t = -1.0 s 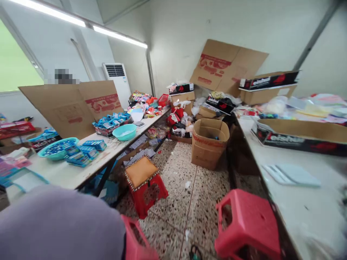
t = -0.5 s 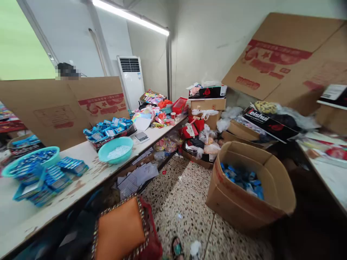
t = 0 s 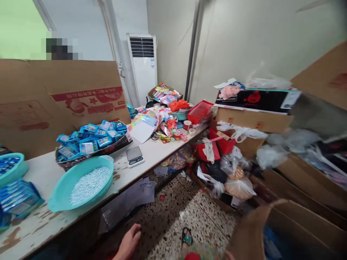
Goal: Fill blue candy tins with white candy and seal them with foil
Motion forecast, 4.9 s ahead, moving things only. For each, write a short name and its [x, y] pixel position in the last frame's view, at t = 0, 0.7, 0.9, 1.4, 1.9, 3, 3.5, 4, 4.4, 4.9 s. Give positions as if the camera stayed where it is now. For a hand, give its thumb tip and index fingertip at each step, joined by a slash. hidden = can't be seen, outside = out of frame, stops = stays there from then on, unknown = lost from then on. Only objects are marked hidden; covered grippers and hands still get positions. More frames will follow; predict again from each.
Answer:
white paper sheet: [142, 131] [142, 131] [142, 132] [142, 128] [160, 143] stops
pen: hidden [151, 139] [149, 139] [159, 139] [172, 134] [166, 133] [163, 135] [157, 135] [153, 141] [155, 143]
left hand: [143, 236]/[144, 232] [140, 140]/[143, 138] [141, 141]/[144, 140] [141, 135]/[143, 136] [167, 146]/[168, 145] [163, 137]/[166, 141] [148, 155]/[149, 158] [139, 151]/[138, 151] [150, 152]/[150, 150] [151, 154]/[150, 151]

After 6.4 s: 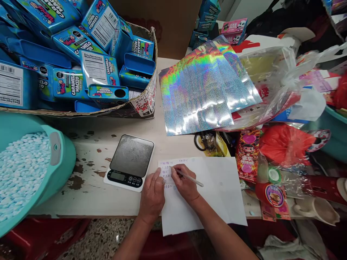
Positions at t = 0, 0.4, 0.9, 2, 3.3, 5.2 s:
white paper sheet: [203, 194] [203, 194] [203, 194] [203, 194] [201, 195] [180, 108]
pen: [189, 178] [189, 178] [190, 178] [248, 257] [283, 248] [204, 165]
left hand: [162, 183]/[164, 180] [162, 182]/[165, 179] [162, 183]/[164, 180] outside [169, 239]/[164, 240] outside/[39, 251]

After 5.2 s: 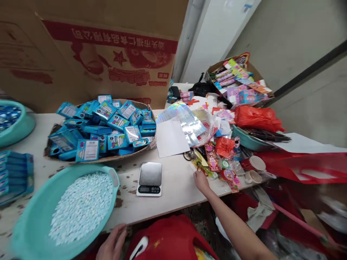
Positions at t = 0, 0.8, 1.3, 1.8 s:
teal basin of white candy: [68, 213] [68, 213] [76, 212] [77, 213]
left hand: [125, 235]/[127, 230] [137, 185]/[137, 183] [97, 228]/[99, 219] [79, 215]/[77, 206]
right hand: [195, 173]/[195, 176] [164, 175]/[164, 175] [163, 188]/[165, 180] [90, 223]/[101, 219]

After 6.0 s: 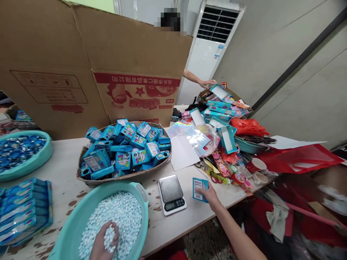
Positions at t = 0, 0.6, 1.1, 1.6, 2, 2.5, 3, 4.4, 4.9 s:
blue candy tin: [173, 200] [128, 222] [119, 222] [116, 220] [117, 220] [129, 200] [132, 199] [114, 225] [115, 225]
handful of white candy: [110, 238] [102, 219] [100, 223] [98, 221] [100, 221] hidden hidden [97, 225] [97, 226]
left hand: [115, 222]/[112, 226] [99, 200]/[101, 207] [95, 203]/[99, 211] [94, 201]/[100, 208] [94, 201]/[100, 203] [94, 203]/[100, 201] [133, 242]/[136, 234] [95, 203]/[99, 211] [91, 204]/[99, 211]

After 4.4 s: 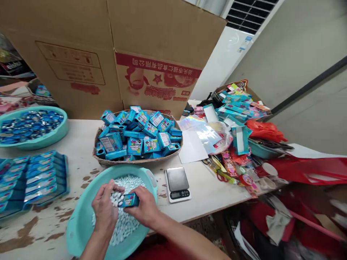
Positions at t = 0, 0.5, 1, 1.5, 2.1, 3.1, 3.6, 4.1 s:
blue candy tin: [128, 201] [132, 201] [131, 199] [136, 196] [139, 193] [129, 204] [129, 201] [176, 178]
handful of white candy: [116, 198] [117, 199] [117, 198] [121, 207] [124, 215] [116, 198] [121, 195] hidden
left hand: [114, 179]/[117, 186] [112, 179]/[118, 186] [111, 183]/[119, 193] [109, 189]/[113, 190] [130, 214]/[130, 211] [109, 186]/[113, 193] [113, 182]/[117, 191] [128, 206]/[126, 201]
right hand: [124, 210]/[129, 194] [128, 207]/[130, 194] [127, 207]/[130, 195] [132, 204]/[137, 190] [136, 200]/[140, 189] [125, 211]/[129, 198] [128, 208]/[132, 195] [175, 184]/[178, 176]

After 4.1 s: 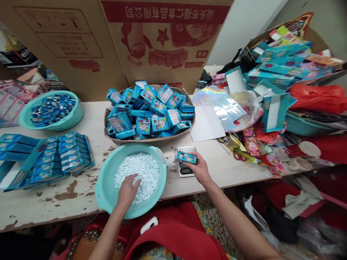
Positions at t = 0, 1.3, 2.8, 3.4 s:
blue candy tin: [186, 157] [191, 155] [144, 174] [71, 182]
left hand: [140, 180]/[139, 176] [150, 186]/[149, 180] [133, 186]/[130, 167] [69, 185]/[61, 181]
right hand: [184, 164]/[188, 156] [209, 172]/[209, 171] [140, 182]/[142, 169] [159, 186]/[170, 176]

